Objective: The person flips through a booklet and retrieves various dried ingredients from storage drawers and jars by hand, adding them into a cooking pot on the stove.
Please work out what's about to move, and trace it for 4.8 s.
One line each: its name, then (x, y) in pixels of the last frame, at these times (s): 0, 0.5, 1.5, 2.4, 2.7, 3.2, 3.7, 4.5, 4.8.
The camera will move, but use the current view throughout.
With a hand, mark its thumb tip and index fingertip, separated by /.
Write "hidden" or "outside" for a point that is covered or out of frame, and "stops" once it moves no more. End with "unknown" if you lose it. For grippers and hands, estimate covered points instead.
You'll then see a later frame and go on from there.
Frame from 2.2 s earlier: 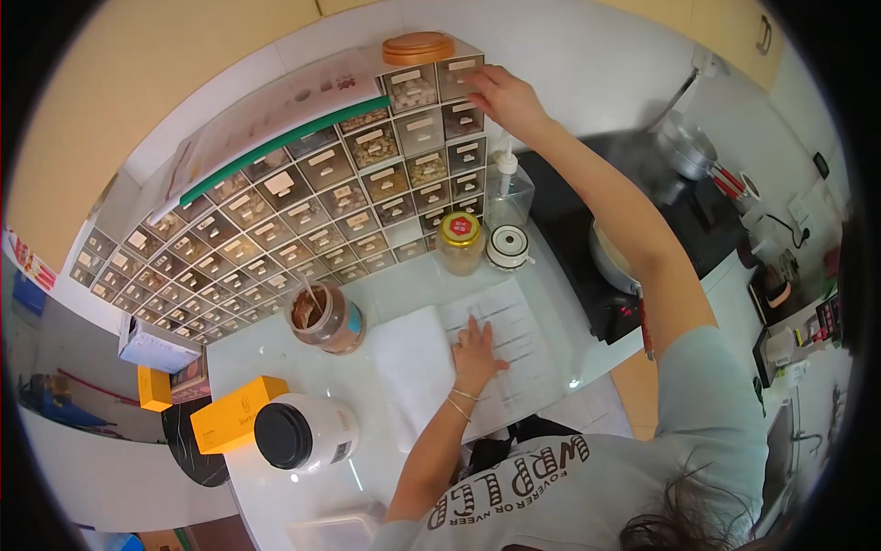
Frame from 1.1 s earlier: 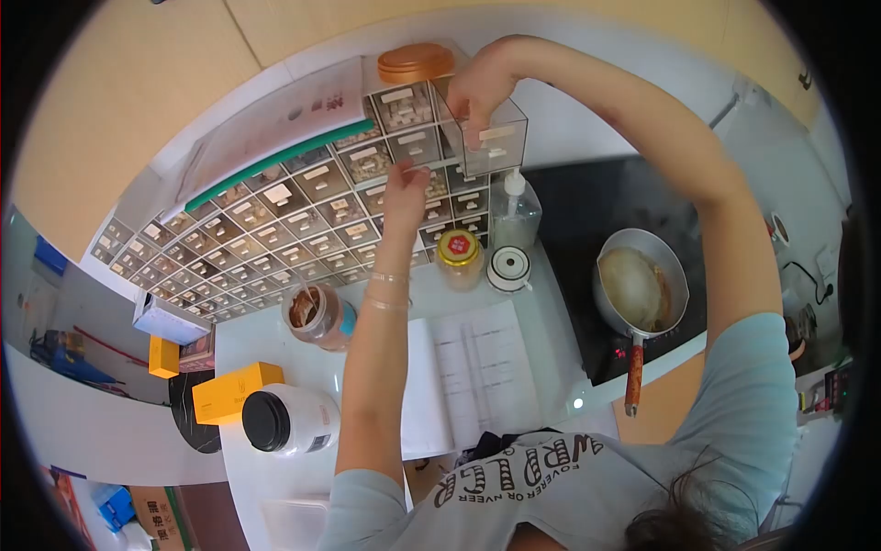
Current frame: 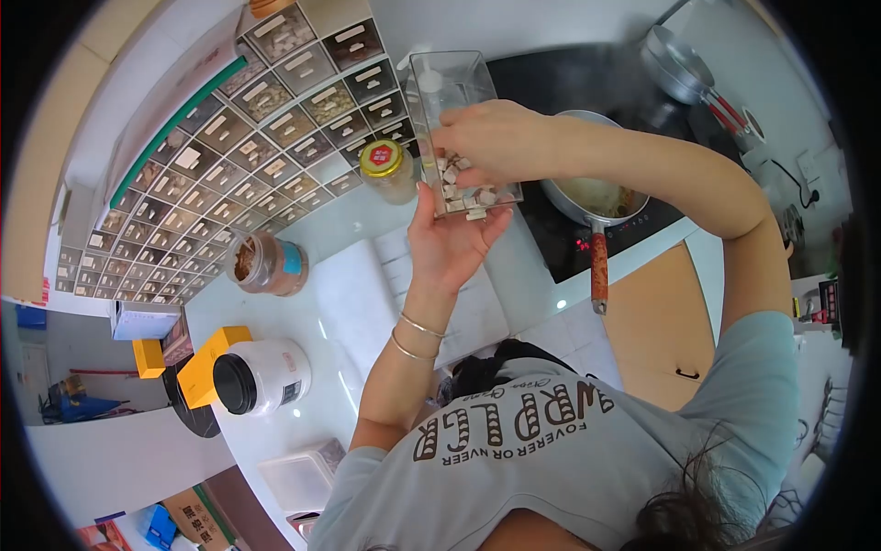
clear drawer of white cubes: (463, 138) (492, 134) (497, 141) (369, 62) (366, 42) (339, 4) stops
left hand: (415, 181)/(467, 161) (439, 173)/(492, 159) (451, 173)/(499, 162) (334, 97)/(382, 68) (313, 77)/(375, 41) (344, 284)/(355, 270) (318, 320)/(303, 305) (364, 401)/(369, 389) (360, 402)/(365, 390)
right hand: (470, 177)/(450, 154) (498, 167)/(476, 150) (568, 132)/(566, 112) (410, 84)/(389, 76) (376, 20)/(365, 16) outside (236, 290)/(235, 280) (180, 261)/(184, 261) (173, 264)/(177, 264)

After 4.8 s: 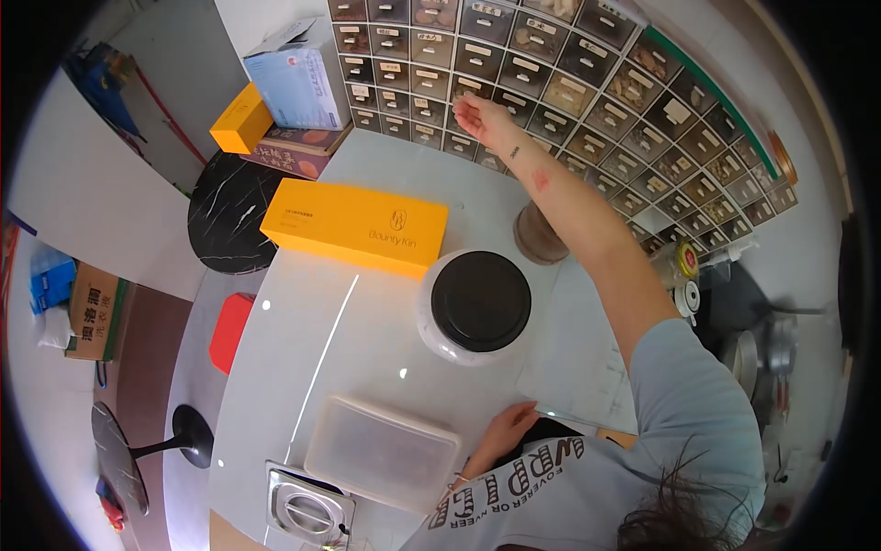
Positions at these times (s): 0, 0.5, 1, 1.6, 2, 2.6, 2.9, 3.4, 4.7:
clear drawer of dark dried leaves: (513, 106) (513, 106) (513, 106) (513, 106) (513, 106) (513, 106) (513, 106) (513, 106) (567, 179)
left hand: (535, 414)/(532, 403) (536, 415)/(533, 404) (536, 416)/(532, 402) (536, 418)/(532, 402) (537, 420)/(532, 403) (535, 418)/(531, 402) (534, 418)/(532, 401) (536, 420)/(532, 402) (562, 420)/(560, 400)
right hand: (464, 94)/(462, 98) (471, 135)/(468, 137) (467, 139)/(466, 140) (508, 163)/(508, 162) (497, 152)/(494, 155) (466, 134)/(463, 137) (473, 154)/(469, 157) (491, 118)/(487, 121) (579, 237)/(586, 231)

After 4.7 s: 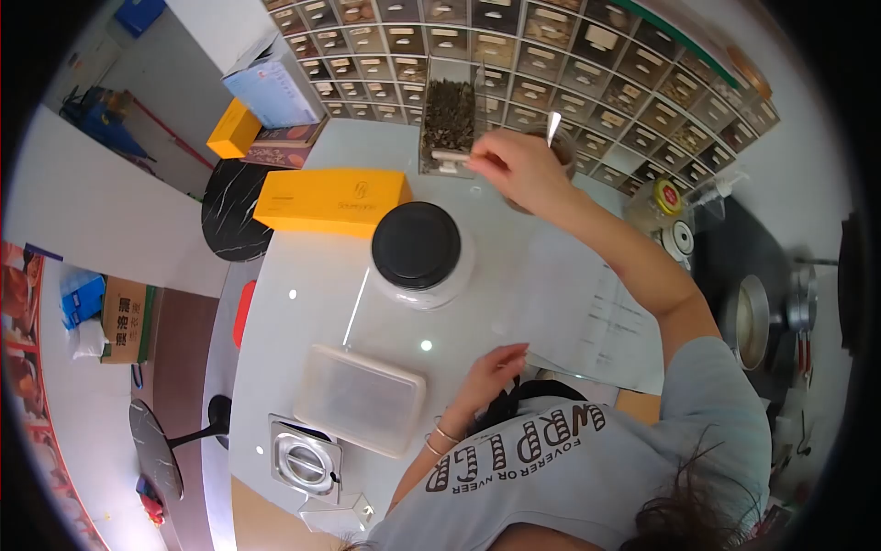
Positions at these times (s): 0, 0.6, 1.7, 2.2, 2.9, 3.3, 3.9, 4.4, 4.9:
clear drawer of dark dried leaves: (449, 121) (674, 269) (764, 313) (739, 289) (756, 321) (763, 323) (724, 284) (484, 158) (441, 115)
left hand: (524, 364)/(525, 345) (653, 271)/(678, 282) (762, 306)/(763, 328) (737, 285)/(741, 301) (755, 315)/(755, 336) (762, 317)/(762, 338) (705, 275)/(722, 290) (456, 183)/(502, 162) (511, 297)/(541, 296)
right hand: (479, 171)/(487, 164) (716, 318)/(726, 297) (785, 314)/(781, 306) (767, 316)/(770, 307) (757, 340)/(757, 328) (773, 336)/(774, 326) (764, 316)/(767, 304) (513, 180)/(519, 169) (449, 134)/(459, 130)

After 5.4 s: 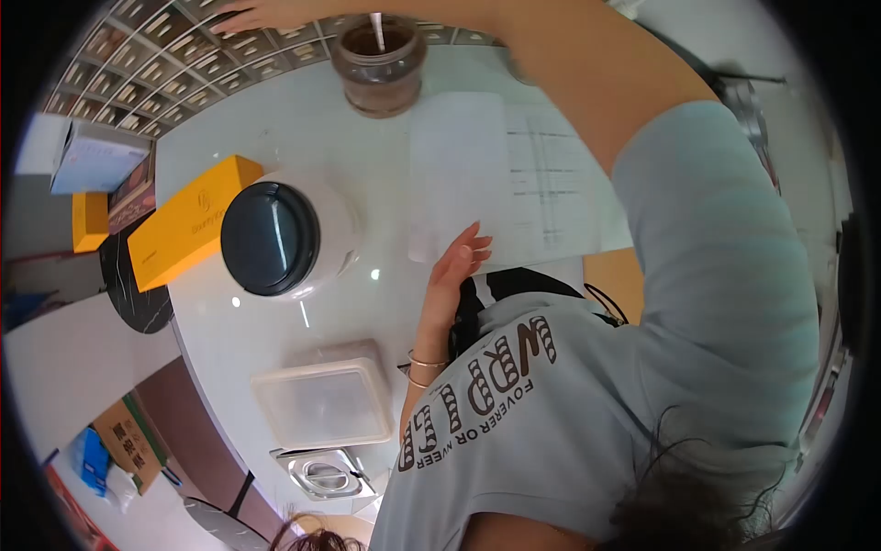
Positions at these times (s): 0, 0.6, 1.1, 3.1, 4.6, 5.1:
clear drawer of yellow-green dried buds: hidden hidden hidden (624, 42) (718, 140) (720, 137)
left hand: (467, 245)/(478, 227) (553, 208)/(549, 167) (550, 201)/(542, 149) (576, 171)/(546, 137) (706, 121)/(719, 147) (713, 122)/(716, 141)
right hand: (271, 43)/(265, 39) (574, 173)/(576, 170) (587, 192)/(586, 187) (660, 66)/(651, 46) (728, 147)/(723, 131) (733, 132)/(727, 120)

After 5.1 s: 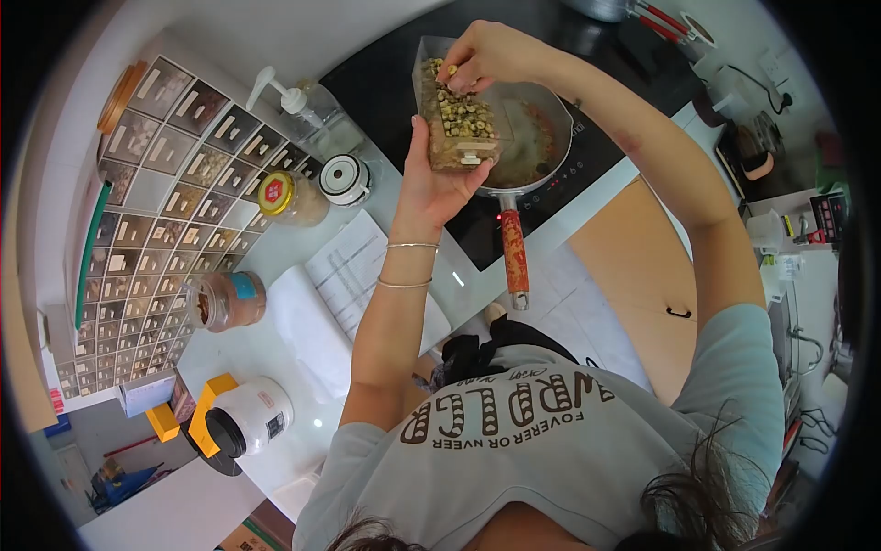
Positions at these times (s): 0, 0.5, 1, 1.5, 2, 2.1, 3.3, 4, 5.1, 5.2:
clear drawer of yellow-green dried buds: (457, 109) (398, 129) (443, 117) (394, 132) (169, 228) (173, 215) hidden hidden hidden hidden
glass jar of pale yellow chunks: (299, 201) (299, 201) (299, 201) (299, 201) (299, 201) (299, 201) (278, 227) (361, 334) (340, 352) (340, 350)
gold jar lid with red center: (275, 193) (275, 193) (275, 193) (275, 193) (275, 193) (275, 193) (263, 207) (338, 306) (363, 302) (364, 299)
left hand: (414, 117)/(468, 114) (351, 153)/(402, 139) (391, 133)/(453, 126) (342, 172)/(408, 151) (163, 267)/(180, 225) (165, 260)/(181, 221) (280, 307)/(299, 289) (320, 355)/(350, 333) (295, 384)/(314, 362) (290, 379)/(309, 356)
right hand: (455, 86)/(445, 77) (466, 89)/(446, 61) (451, 105)/(432, 94) (543, 117)/(505, 80) (199, 271)/(176, 265) (194, 258)/(175, 252) (255, 235)/(241, 202) (336, 290)/(309, 278) (373, 275)/(343, 277) (370, 270)/(344, 275)

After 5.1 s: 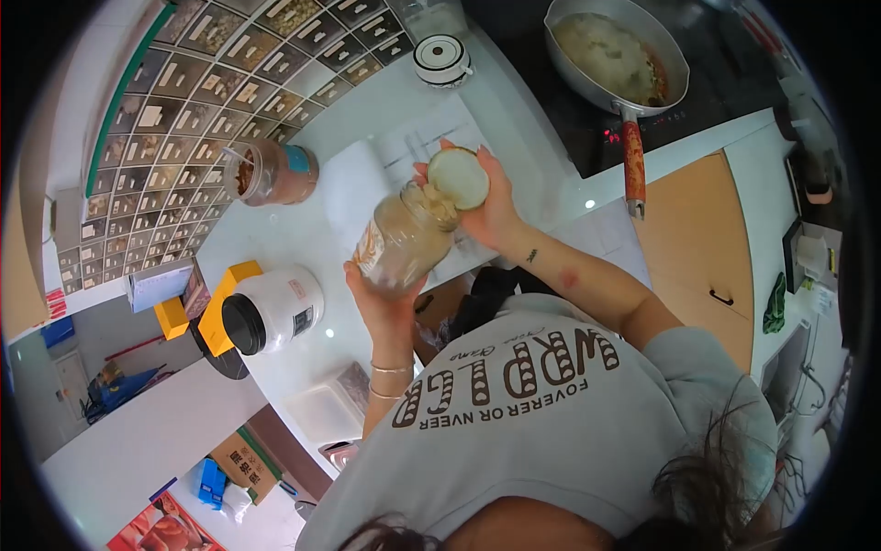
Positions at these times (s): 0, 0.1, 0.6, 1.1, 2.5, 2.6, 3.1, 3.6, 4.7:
glass jar of pale yellow chunks: (405, 238) (406, 235) (394, 228) (437, 187) (507, 123) (506, 124) (513, 118) (302, 83) (357, 99)
gold jar lid with red center: (458, 178) (455, 178) (458, 159) (605, 46) (539, 82) (536, 82) (540, 74) (309, 9) (343, 78)
left hand: (350, 265)/(374, 245) (346, 258)/(369, 237) (340, 251)/(371, 227) (394, 190)/(440, 167) (448, 117)/(509, 107) (443, 115)/(508, 105) (455, 115)/(514, 104) (271, 140)/(250, 125) (414, 223)/(383, 215)
right hand: (481, 147)/(440, 145) (473, 145)/(436, 147) (491, 123)/(444, 123) (656, 29)/(599, 7) (524, 127)/(485, 63) (527, 135)/(481, 70) (528, 132)/(480, 68) (269, 32)/(275, 5) (448, 223)/(446, 214)

